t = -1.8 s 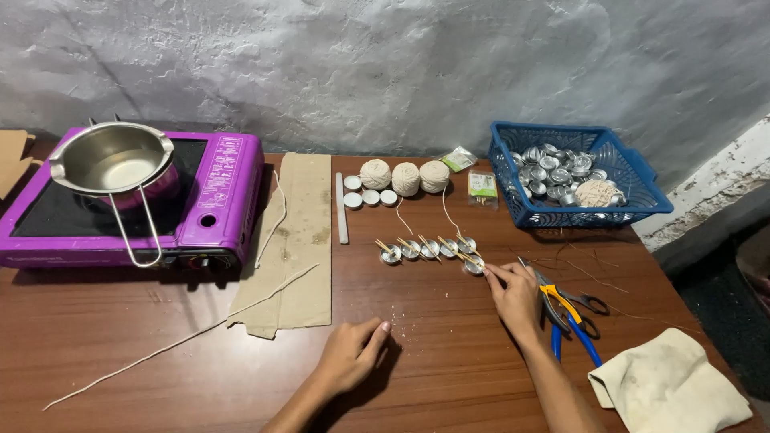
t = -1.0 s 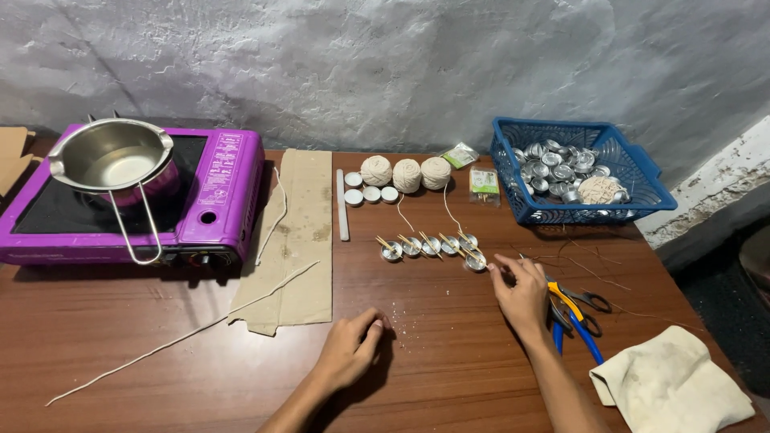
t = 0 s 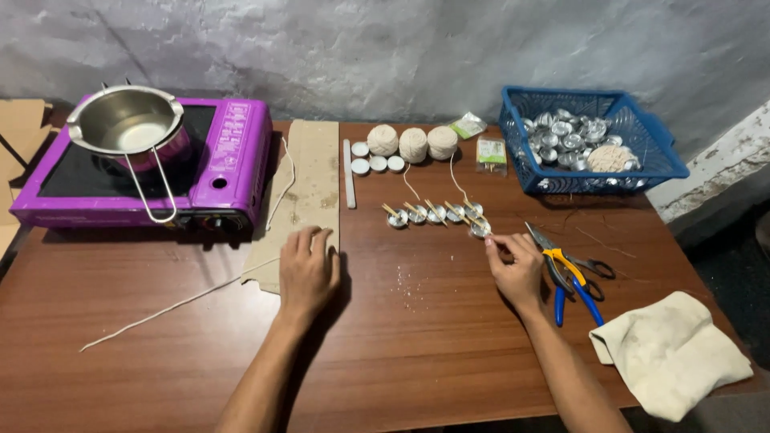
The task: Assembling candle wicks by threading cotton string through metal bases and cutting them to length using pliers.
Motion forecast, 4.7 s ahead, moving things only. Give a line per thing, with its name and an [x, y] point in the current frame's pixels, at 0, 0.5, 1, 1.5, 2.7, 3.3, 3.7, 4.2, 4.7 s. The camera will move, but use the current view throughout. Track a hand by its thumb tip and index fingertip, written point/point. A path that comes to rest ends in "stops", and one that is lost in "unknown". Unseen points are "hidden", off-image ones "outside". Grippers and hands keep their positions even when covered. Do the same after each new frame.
long white waxed string: [205, 295] [212, 282] [242, 274] [263, 276] [243, 283] [239, 286] [242, 286] [260, 287] [253, 285]
black-handled scissors: [575, 263] [575, 263] [575, 263] [575, 263] [581, 267] [592, 267] [656, 255] [408, 285] [398, 289]
left hand: [331, 251]/[330, 232] [310, 246]/[310, 244] [339, 252]/[338, 246] [364, 267]/[368, 263] [360, 271]/[355, 272] [359, 270]/[355, 274] [359, 273]/[360, 272] [364, 269]/[360, 275] [358, 264]/[364, 270]
right hand: [489, 240]/[488, 240] [486, 239]/[485, 240] [482, 241]/[481, 242] [453, 259]/[451, 260] [594, 281]/[599, 271] [607, 287]/[623, 274] [657, 283]/[685, 273] [400, 313]/[404, 304] [396, 303]/[400, 324]

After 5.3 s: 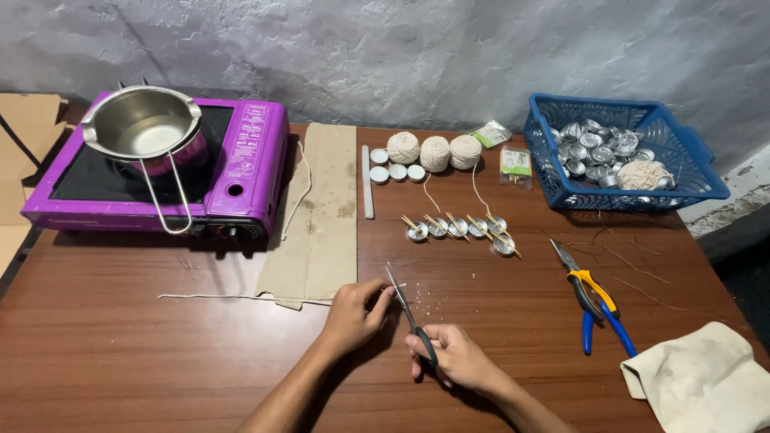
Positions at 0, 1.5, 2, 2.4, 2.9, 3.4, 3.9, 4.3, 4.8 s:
long white waxed string: [282, 300] [284, 299] [284, 299] [290, 299] [325, 311] [324, 308] [321, 304] [305, 301] [233, 296]
black-handled scissors: [411, 322] [413, 324] [414, 324] [421, 329] [451, 356] [453, 342] [451, 332] [466, 320] [557, 320]
left hand: [392, 290]/[396, 296] [394, 295]/[395, 300] [395, 295]/[397, 301] [401, 302]/[408, 302] [440, 327]/[429, 339] [436, 315]/[434, 320] [438, 302]/[435, 310] [418, 289]/[421, 295] [344, 264]/[350, 244]
right hand: [406, 338]/[421, 356] [404, 345]/[423, 360] [404, 346]/[424, 362] [407, 350]/[427, 371] [437, 379]/[457, 406] [436, 358]/[450, 386] [433, 347]/[452, 377] [456, 347]/[464, 355] [550, 342]/[576, 347]

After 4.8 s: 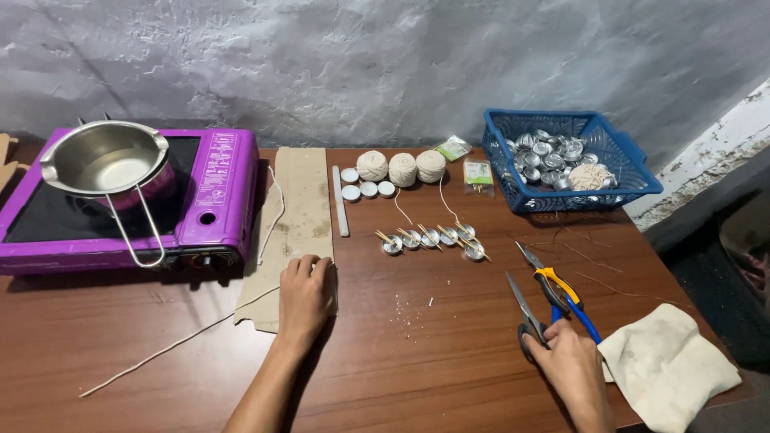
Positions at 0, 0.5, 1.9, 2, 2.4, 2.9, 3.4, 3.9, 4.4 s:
black-handled scissors: [528, 316] [516, 301] [523, 286] stops
short white wick piece: [431, 301] [431, 301] [397, 311] [397, 311] [398, 310] [400, 311] [407, 323] [402, 314] [392, 306]
left hand: [323, 283]/[328, 262] [375, 297]/[372, 287] [398, 312]/[394, 314] [397, 312]/[393, 315] [397, 313]/[393, 313] [401, 313]/[395, 313] [409, 321]/[403, 324] [403, 314]/[401, 314] [391, 304]/[390, 308]
right hand: [525, 338]/[548, 341] [516, 307]/[529, 313] [402, 313]/[406, 310] [404, 312]/[407, 311] [407, 311]/[409, 313] [407, 313]/[407, 313] [410, 322]/[422, 330] [409, 316]/[409, 321] [413, 306]/[416, 307]

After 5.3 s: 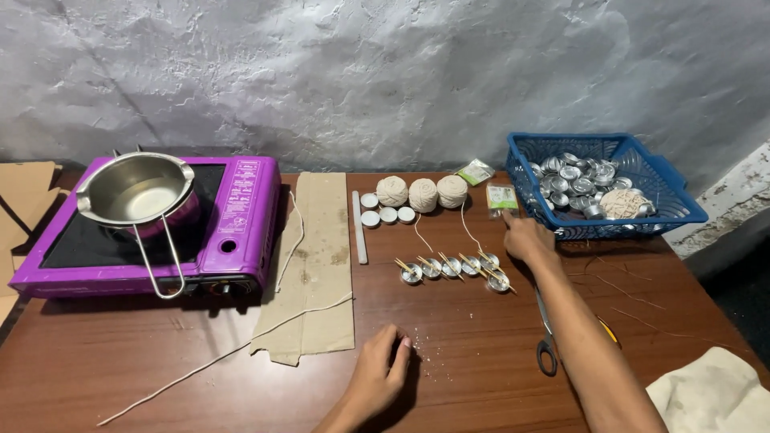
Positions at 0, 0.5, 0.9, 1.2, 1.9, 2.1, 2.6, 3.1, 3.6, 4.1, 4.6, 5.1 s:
pair of wooden toothpicks: hidden hidden hidden hidden hidden hidden [506, 216] [517, 232] [439, 343] [437, 348] stops
left hand: [408, 339]/[403, 351] [408, 341]/[403, 353] [408, 340]/[403, 353] [409, 340]/[405, 353] [409, 341]/[405, 352] [409, 341]/[405, 352] [408, 339]/[401, 351] [407, 339]/[404, 347] [408, 339]/[410, 341] [423, 353]/[424, 350] [436, 360]/[433, 343] [427, 352]/[424, 355]
right hand: [518, 235]/[503, 211] [513, 223]/[507, 213] [509, 223]/[505, 214] [500, 222]/[503, 218] [499, 218]/[508, 221] [496, 218]/[502, 224] [512, 221]/[510, 233] [519, 239]/[536, 254] [460, 350]/[460, 349] [450, 349]/[444, 335] [452, 351]/[455, 352] [448, 355]/[446, 352]

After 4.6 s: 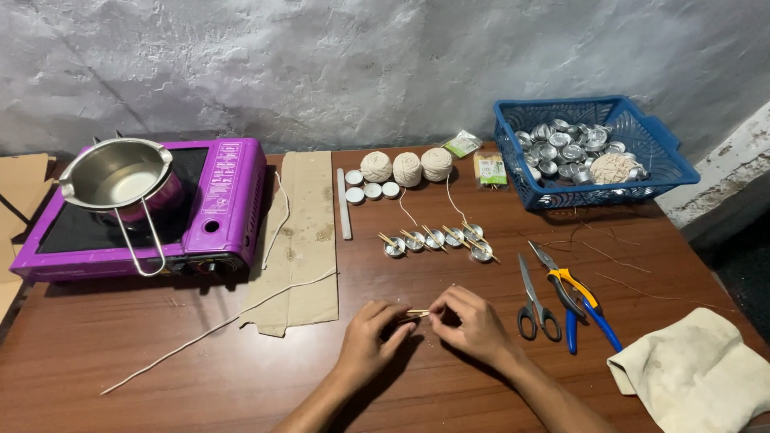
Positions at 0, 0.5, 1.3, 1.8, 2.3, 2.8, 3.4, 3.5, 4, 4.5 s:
short white wick piece: hidden hidden [425, 310] [436, 306] [431, 313] [427, 318] [426, 320] [426, 320] [441, 299] [432, 305]
left hand: [413, 325]/[411, 309] [407, 318]/[404, 321] [399, 312]/[407, 308] [387, 303]/[390, 321] [407, 327]/[412, 318] [410, 326]/[415, 325] [407, 327]/[412, 326] [409, 329]/[413, 329] [396, 320]/[396, 326] [402, 329]/[395, 335]
right hand: [431, 316]/[434, 317] [427, 321]/[426, 318] [433, 313]/[430, 316] [444, 308]/[441, 308] [437, 315]/[435, 314] [434, 321]/[433, 319] [434, 323]/[432, 321] [433, 324]/[431, 322] [446, 306]/[444, 302] [437, 312]/[439, 312]

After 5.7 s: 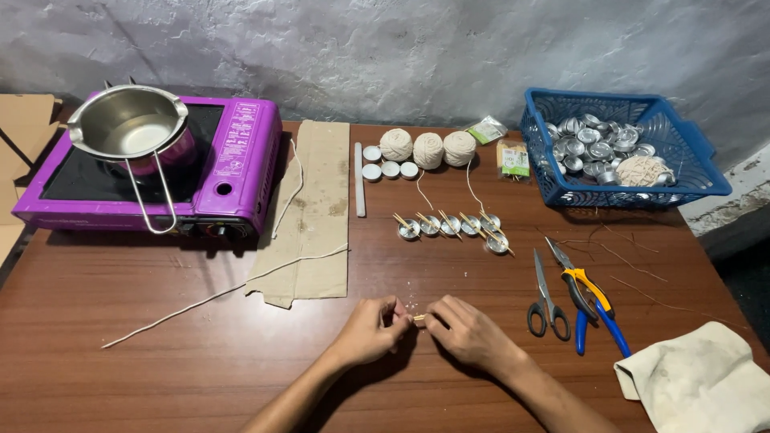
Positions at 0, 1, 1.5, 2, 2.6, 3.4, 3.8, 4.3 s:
pair of wooden toothpicks: [420, 319] [429, 318] hidden hidden [424, 315] [435, 319] stops
left hand: [409, 318]/[405, 326] [426, 329]/[424, 319] [414, 332]/[424, 309] [410, 333]/[418, 319] [422, 321]/[425, 322] [422, 326]/[424, 337] [425, 327]/[406, 345] [424, 326]/[426, 336]

